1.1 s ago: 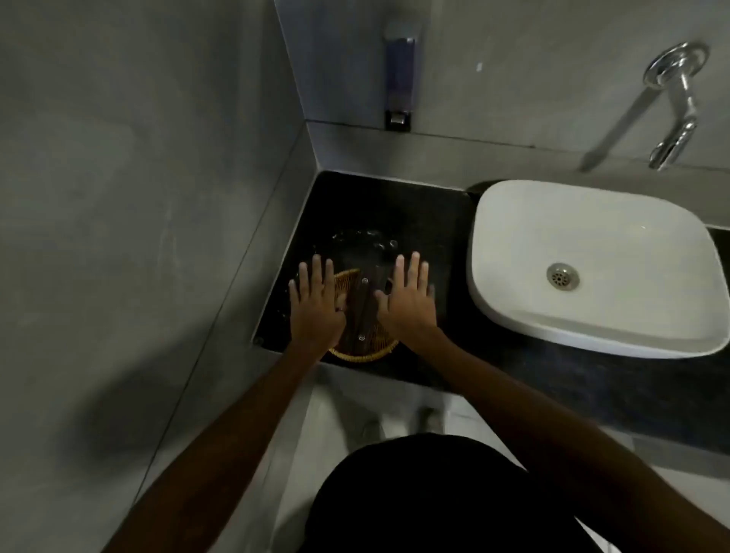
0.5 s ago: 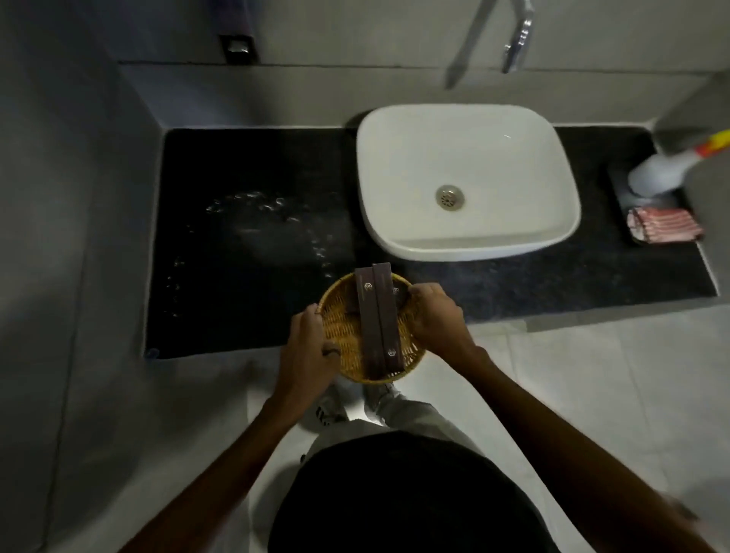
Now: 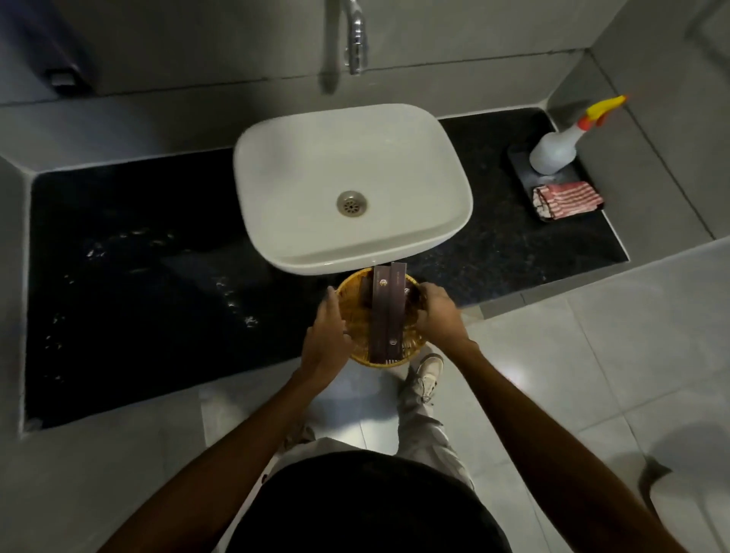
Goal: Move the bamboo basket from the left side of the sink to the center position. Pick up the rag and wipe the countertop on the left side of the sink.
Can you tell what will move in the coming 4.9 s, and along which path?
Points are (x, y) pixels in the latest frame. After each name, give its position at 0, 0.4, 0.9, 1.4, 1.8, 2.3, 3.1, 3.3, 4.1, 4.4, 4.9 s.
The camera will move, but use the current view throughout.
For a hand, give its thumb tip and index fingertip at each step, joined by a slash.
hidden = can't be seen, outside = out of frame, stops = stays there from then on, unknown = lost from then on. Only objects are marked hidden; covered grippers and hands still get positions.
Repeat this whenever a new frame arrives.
red and white checkered rag: (567, 201) (567, 201) (557, 201) (505, 177) (269, 285) (246, 329) (172, 234) (126, 235) (90, 238) (84, 247) (54, 351)
left hand: (347, 327)/(330, 290) (487, 263)/(470, 230) (525, 224)/(512, 192) (515, 200)/(479, 179) (253, 315)/(254, 296) (177, 332)/(157, 313) (168, 323)/(146, 306) (168, 321)/(145, 304) (133, 236)/(90, 214) (119, 241)/(77, 233) (83, 325)/(37, 336)
right hand: (413, 311)/(421, 289) (527, 239)/(532, 217) (568, 189)/(556, 179) (516, 178)/(513, 143) (283, 265)/(285, 260) (238, 329)/(282, 304) (136, 230)/(174, 206) (87, 242)/(106, 208) (190, 283)/(204, 248) stops

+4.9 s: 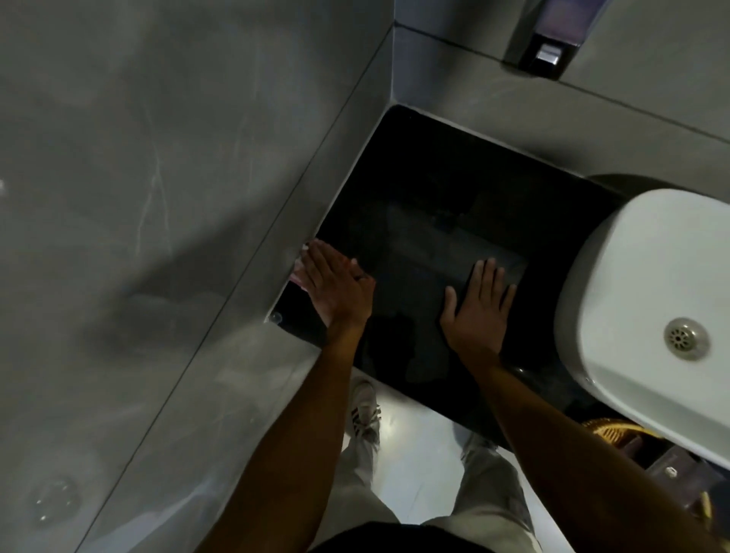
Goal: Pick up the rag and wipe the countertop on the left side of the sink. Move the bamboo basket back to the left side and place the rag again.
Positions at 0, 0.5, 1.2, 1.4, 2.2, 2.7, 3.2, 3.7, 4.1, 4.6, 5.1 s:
round bamboo basket: (644, 465) (644, 465) (644, 465) (644, 465) (644, 465) (619, 494) (436, 355) (416, 320) (416, 320) (416, 320) hidden
red and white checkered rag: (319, 269) (294, 320) (378, 394) (426, 364) (446, 230) (446, 230) (446, 230) (446, 230) (445, 225) outside outside
left hand: (353, 267)/(319, 250) (333, 341)/(302, 311) (364, 365)/(395, 380) (392, 324)/(433, 354) (490, 412)/(502, 360) (567, 471)/(598, 430) (382, 330)/(390, 294) (431, 211)/(402, 178) (450, 231)/(428, 216) outside outside
right hand: (455, 291)/(487, 269) (453, 293)/(484, 270) (442, 377)/(428, 372) (466, 368)/(460, 361) (540, 423)/(560, 383) (648, 538)/(674, 536) (469, 382)/(474, 376) (489, 239)/(515, 228) (458, 232)/(471, 232) outside outside

